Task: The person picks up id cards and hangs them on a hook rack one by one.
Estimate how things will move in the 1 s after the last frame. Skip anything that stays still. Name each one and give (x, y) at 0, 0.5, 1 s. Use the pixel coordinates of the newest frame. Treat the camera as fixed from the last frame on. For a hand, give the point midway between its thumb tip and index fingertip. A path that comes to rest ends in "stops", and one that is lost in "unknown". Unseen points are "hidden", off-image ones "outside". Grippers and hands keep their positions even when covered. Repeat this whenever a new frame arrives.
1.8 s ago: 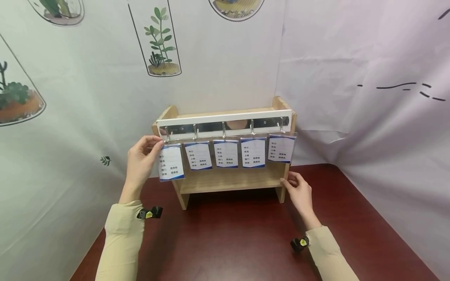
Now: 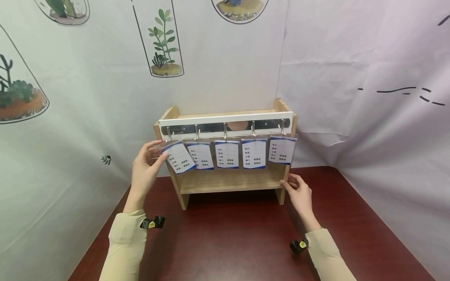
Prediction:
left hand: (158, 148) (161, 160) (165, 167)

